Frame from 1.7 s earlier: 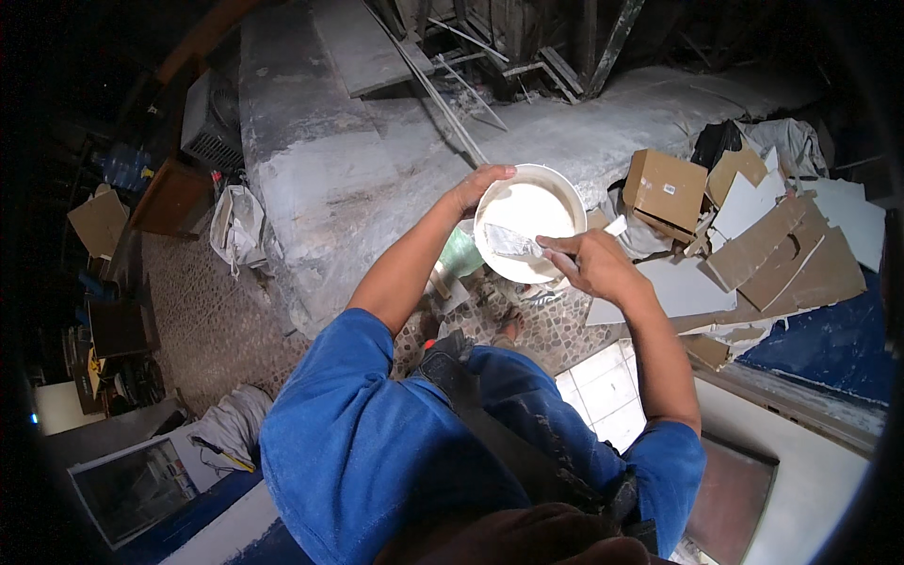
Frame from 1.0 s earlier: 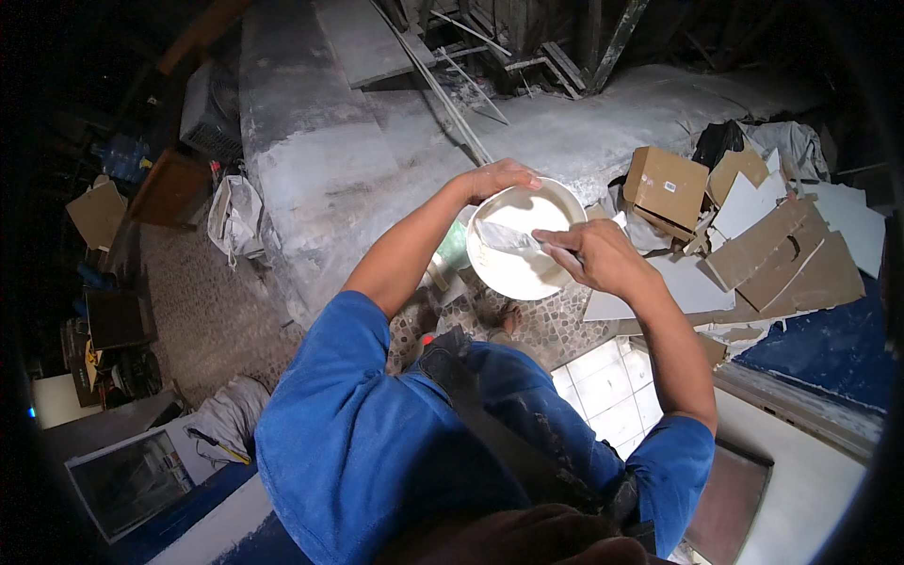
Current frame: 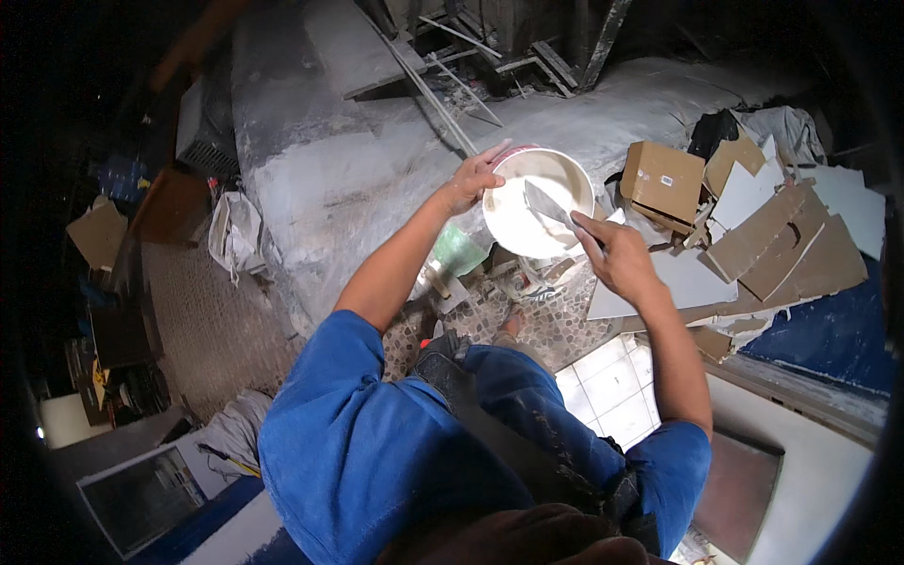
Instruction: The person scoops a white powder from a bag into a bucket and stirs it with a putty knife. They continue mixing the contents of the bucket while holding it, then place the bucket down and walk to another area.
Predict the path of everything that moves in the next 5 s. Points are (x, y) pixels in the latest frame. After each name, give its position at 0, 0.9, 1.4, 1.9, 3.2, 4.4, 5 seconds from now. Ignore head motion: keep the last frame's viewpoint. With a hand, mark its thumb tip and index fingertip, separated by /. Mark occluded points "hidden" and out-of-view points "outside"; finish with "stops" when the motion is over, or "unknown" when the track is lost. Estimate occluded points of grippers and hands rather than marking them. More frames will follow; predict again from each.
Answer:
white plastic bucket with red and green label: (537, 202) (547, 163) (545, 170) (552, 169) (573, 146) (610, 233) (602, 190)
metal putty knife: (564, 216) (542, 216) (594, 198) (588, 198) (598, 243) (617, 273) (613, 227)
left hand: (502, 182)/(516, 149) (517, 182)/(510, 139) (520, 187)/(509, 142) (525, 186)/(514, 137) (553, 157)/(537, 118) (575, 262)/(605, 239) (589, 219)/(584, 177)
right hand: (580, 237)/(576, 218) (555, 240)/(555, 221) (601, 220)/(600, 202) (593, 226)/(595, 208) (607, 276)/(609, 255) (614, 270)/(618, 261) (614, 244)/(618, 233)

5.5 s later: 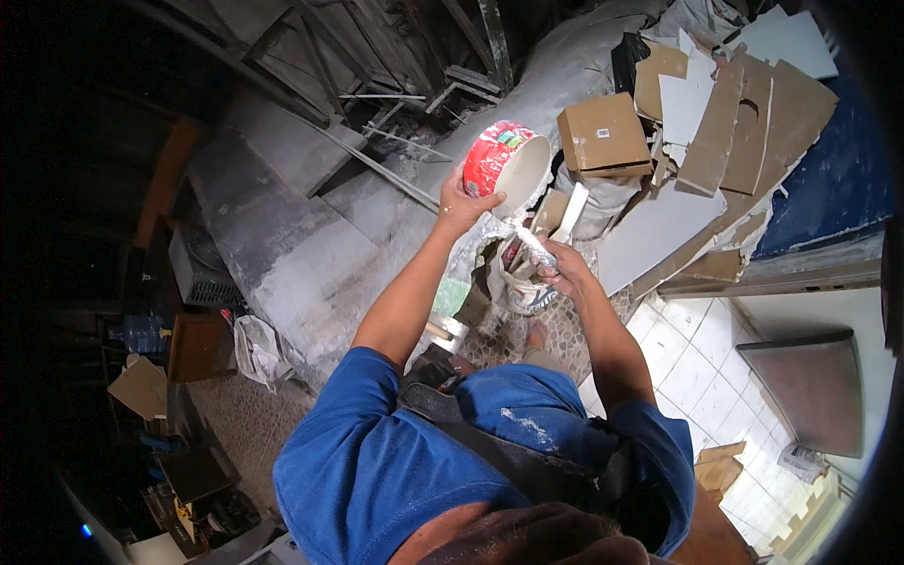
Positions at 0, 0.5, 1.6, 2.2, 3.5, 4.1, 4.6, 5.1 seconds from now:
white plastic bucket with red and green label: (507, 168) (459, 168) (478, 210) (473, 198) (472, 210) (457, 200) (456, 196) (464, 188)
metal putty knife: (524, 236) (553, 244) (509, 212) (499, 200) (488, 210) (490, 207) (485, 197) (499, 199)
left hand: (502, 194)/(481, 158) (439, 189)/(428, 166) (442, 221)/(445, 194) (454, 218)/(433, 185) (442, 221)/(439, 201) (446, 227)/(416, 189) (449, 228)/(419, 192) (464, 222)/(434, 187)
right hand: (542, 236)/(531, 243) (554, 255)/(556, 235) (528, 216)/(507, 196) (509, 222)/(508, 197) (510, 224)/(498, 198) (493, 221)/(490, 195) (491, 217)/(491, 194) (507, 217)/(508, 197)

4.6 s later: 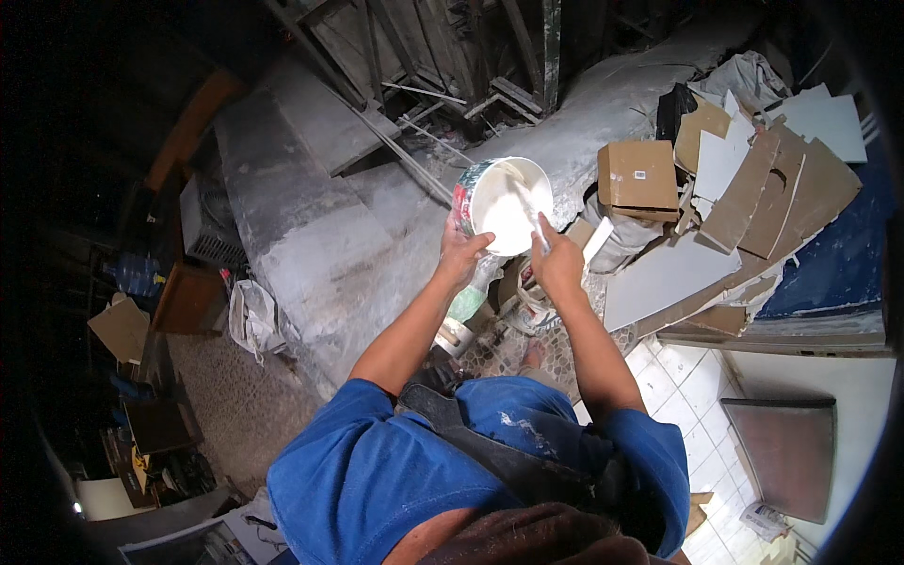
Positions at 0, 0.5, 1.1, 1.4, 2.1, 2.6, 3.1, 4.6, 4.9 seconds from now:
white plastic bucket with red and green label: (504, 206) (513, 200) (553, 245) (557, 243) (548, 240) (522, 192) (493, 180) (518, 197) (522, 208)
metal putty knife: (531, 213) (542, 217) (608, 277) (662, 245) (620, 268) (576, 263) (609, 250) (554, 203) (543, 201)
left hand: (493, 235)/(467, 194) (508, 232)/(483, 193) (533, 283)/(551, 250) (526, 273)/(554, 255) (532, 266)/(534, 231) (500, 218)/(497, 200) (479, 214)/(473, 191) (479, 208)/(473, 182) (479, 213)/(480, 187)
right hand: (533, 234)/(537, 211) (547, 236)/(551, 217) (604, 287)/(610, 282) (639, 258)/(662, 239) (617, 292)/(625, 269) (587, 280)/(575, 284) (607, 265)/(595, 266) (569, 234)/(567, 210) (563, 236)/(549, 206)

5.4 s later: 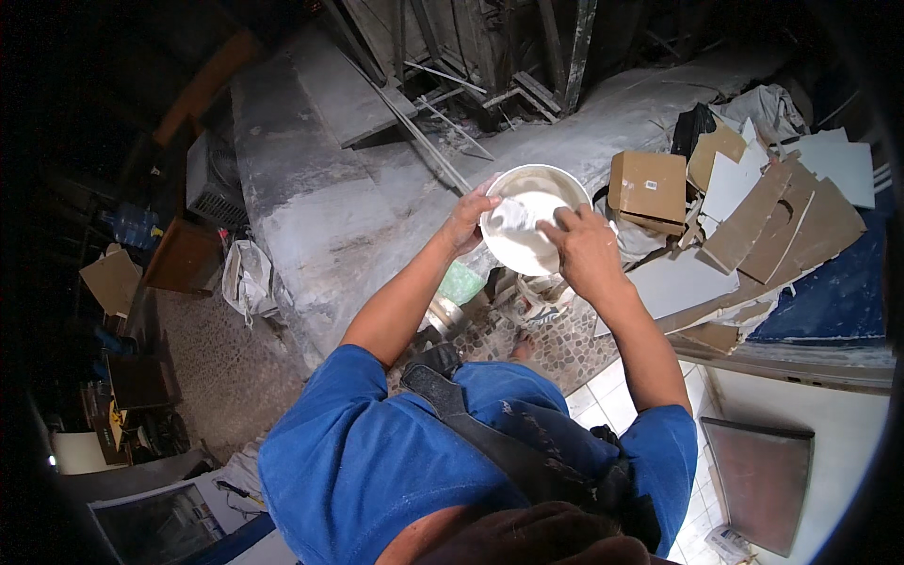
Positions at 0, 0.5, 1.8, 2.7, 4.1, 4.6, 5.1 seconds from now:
white plastic bucket with red and green label: (535, 219) (530, 188) (519, 168) (513, 160) (522, 164) (527, 177) (522, 177)
metal putty knife: (528, 220) (580, 202) (569, 204) (555, 208) (533, 167) (540, 166) (560, 166)
left hand: (497, 196)/(515, 182) (500, 205)/(491, 161) (501, 197)/(475, 147) (495, 190)/(467, 141) (502, 204)/(488, 169) (491, 205)/(489, 175) (490, 204)/(483, 171)
right hand: (564, 246)/(542, 223) (597, 248)/(591, 215) (575, 223)/(578, 216) (562, 228)/(563, 222) (540, 187)/(548, 173) (561, 186)/(553, 164) (569, 190)/(566, 168)

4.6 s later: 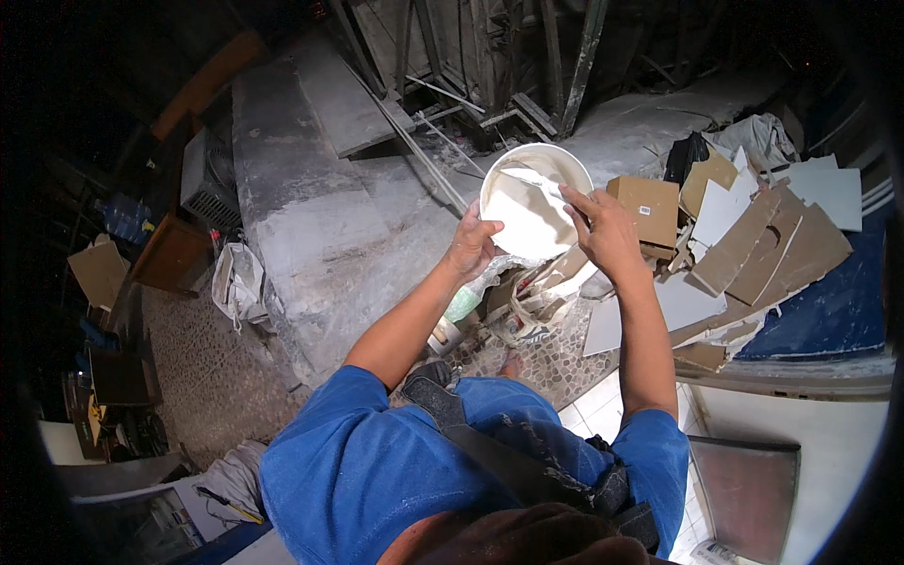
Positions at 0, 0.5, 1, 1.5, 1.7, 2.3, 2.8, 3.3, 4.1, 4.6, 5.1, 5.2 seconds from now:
white plastic bucket with red and green label: (535, 201) (531, 201) (530, 197) (530, 220) (527, 225) (520, 242) (519, 223) (509, 208) (547, 227) (532, 238) (533, 242) (525, 222)
metal putty knife: (551, 191) (569, 192) (556, 189) (534, 207) (531, 215) (527, 231) (563, 229) (579, 238) (670, 253) (626, 284) (599, 275) (613, 297)
left hand: (501, 225)/(498, 196) (500, 224)/(492, 192) (495, 214)/(492, 181) (490, 217)/(500, 193) (485, 208)/(500, 191) (484, 209)/(496, 201) (479, 206)/(493, 200) (483, 214)/(477, 186) (524, 263)/(556, 240) (511, 271)/(538, 240) (515, 265)/(533, 221) (504, 253)/(520, 210)
right hand: (570, 211)/(563, 189) (576, 215)/(574, 194) (572, 218)/(568, 194) (563, 233)/(551, 209) (561, 246)/(545, 221) (550, 253)/(540, 230) (566, 251)/(571, 227) (584, 258)/(587, 237) (655, 264)/(682, 246) (624, 303)/(632, 280) (607, 302)/(607, 277) (621, 315)/(620, 292)

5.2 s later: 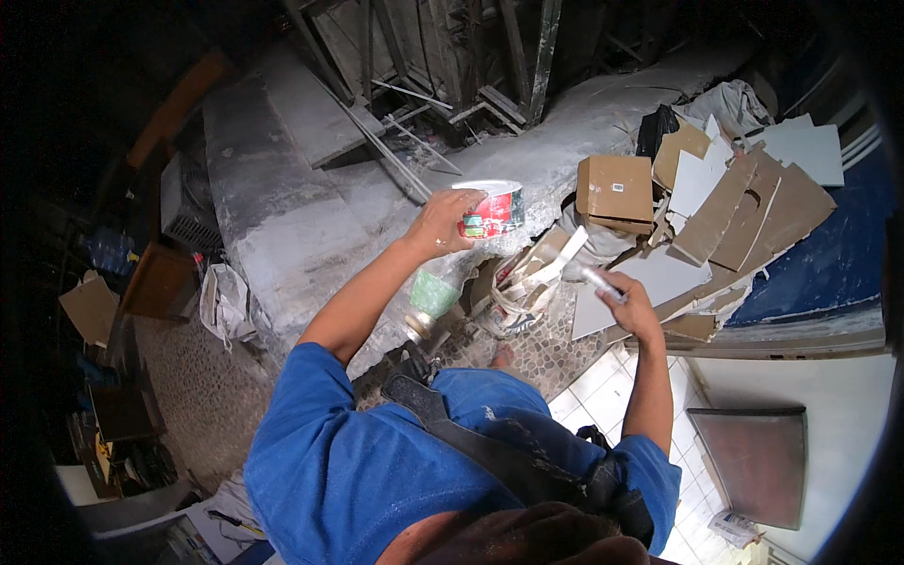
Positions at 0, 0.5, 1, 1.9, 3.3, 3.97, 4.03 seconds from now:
white plastic bucket with red and green label: (489, 209) (492, 225) (486, 205) (493, 196) (510, 184) (526, 180) (523, 178)
metal putty knife: (588, 274) (576, 237) (571, 259) (542, 206) (531, 230) (536, 238) (535, 237)
left hand: (473, 243)/(483, 198) (466, 261)/(499, 242) (452, 209)/(451, 195) (468, 215)/(450, 177) (492, 216)/(468, 164) (503, 214)/(481, 157) (504, 213)/(482, 157)
right hand: (599, 291)/(595, 269) (575, 269)/(578, 250) (569, 278)/(577, 258) (540, 230)/(545, 215) (539, 244)/(542, 231) (548, 244)/(544, 245) (549, 244)/(545, 244)

